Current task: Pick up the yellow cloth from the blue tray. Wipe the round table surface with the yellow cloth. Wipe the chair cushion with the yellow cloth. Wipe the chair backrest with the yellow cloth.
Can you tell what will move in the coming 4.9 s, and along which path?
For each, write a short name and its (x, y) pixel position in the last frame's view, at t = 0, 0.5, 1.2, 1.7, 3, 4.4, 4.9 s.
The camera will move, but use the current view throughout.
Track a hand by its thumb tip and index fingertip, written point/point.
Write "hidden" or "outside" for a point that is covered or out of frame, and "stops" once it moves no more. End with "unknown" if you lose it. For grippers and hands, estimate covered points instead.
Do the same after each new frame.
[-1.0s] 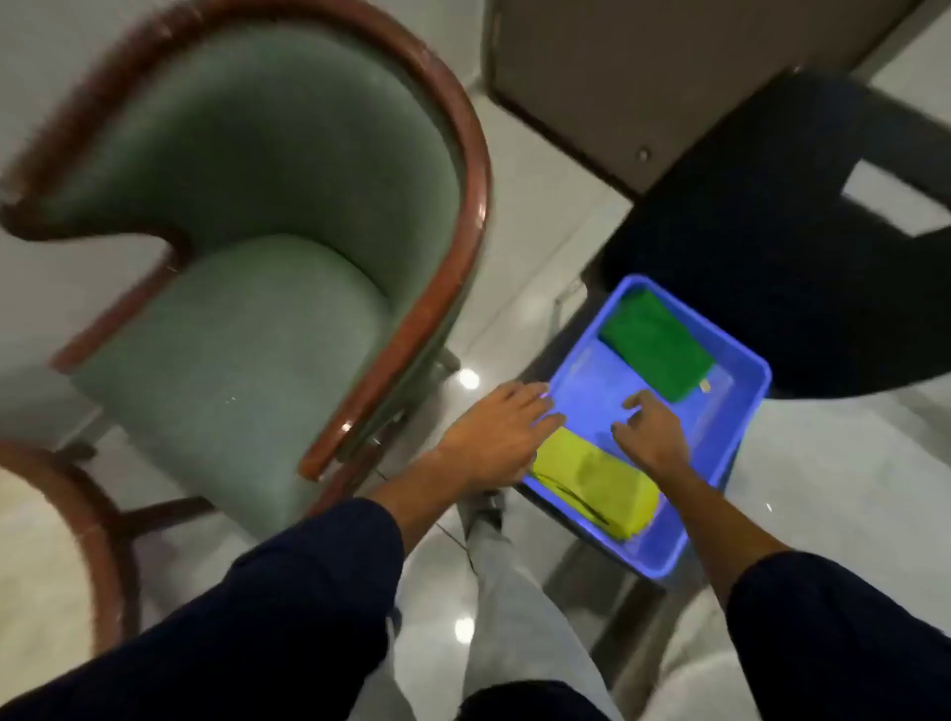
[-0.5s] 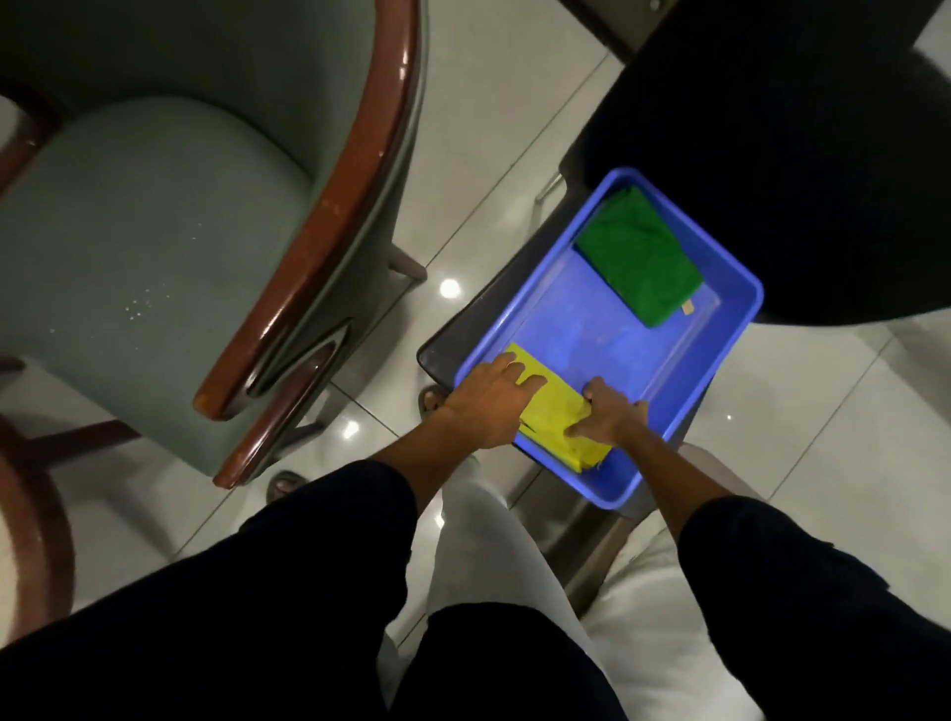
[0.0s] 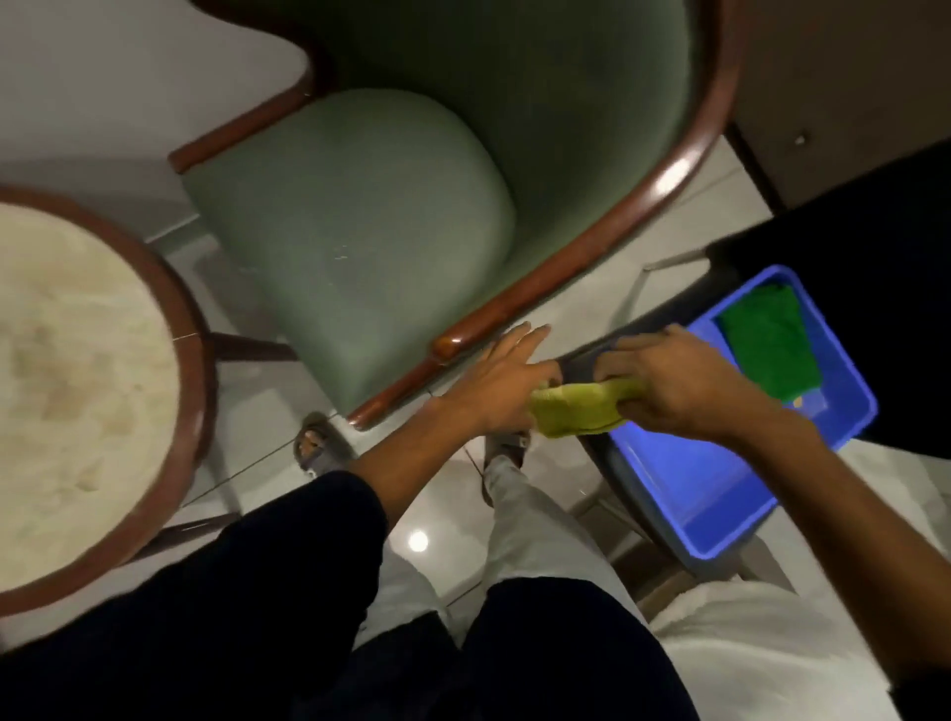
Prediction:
yellow cloth: (584, 406) (150, 389) (68, 246) (153, 316) (240, 237) (308, 352) (501, 59)
left hand: (538, 418)/(560, 381) (127, 428)/(129, 413) (42, 365)/(6, 348) (26, 352)/(2, 339) (178, 266)/(153, 245) (308, 376)/(276, 314) (477, 140)/(477, 126)
right hand: (619, 408)/(596, 382) (205, 349)/(221, 327) (57, 244)/(86, 201) (170, 338)/(144, 296) (246, 265)/(243, 226) (330, 372)/(347, 362) (543, 51)/outside

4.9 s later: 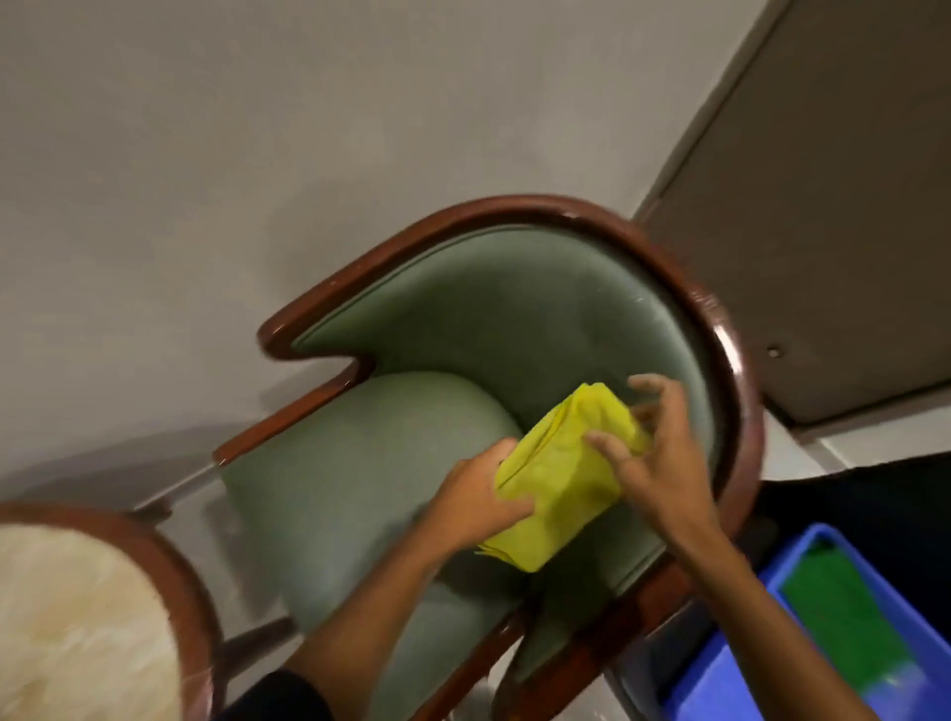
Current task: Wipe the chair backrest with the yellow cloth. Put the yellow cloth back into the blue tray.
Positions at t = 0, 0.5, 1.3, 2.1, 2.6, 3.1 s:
yellow cloth: (562, 476) (713, 374) (437, 231) (613, 551) (766, 701) outside
left hand: (531, 506)/(523, 472) (505, 316)/(502, 251) (421, 334)/(389, 243) (639, 548)/(611, 554) outside outside/(797, 713)
right hand: (587, 438)/(624, 385) (691, 375)/(764, 339) (462, 281)/(416, 249) (620, 512)/(588, 494) outside/(743, 687) outside

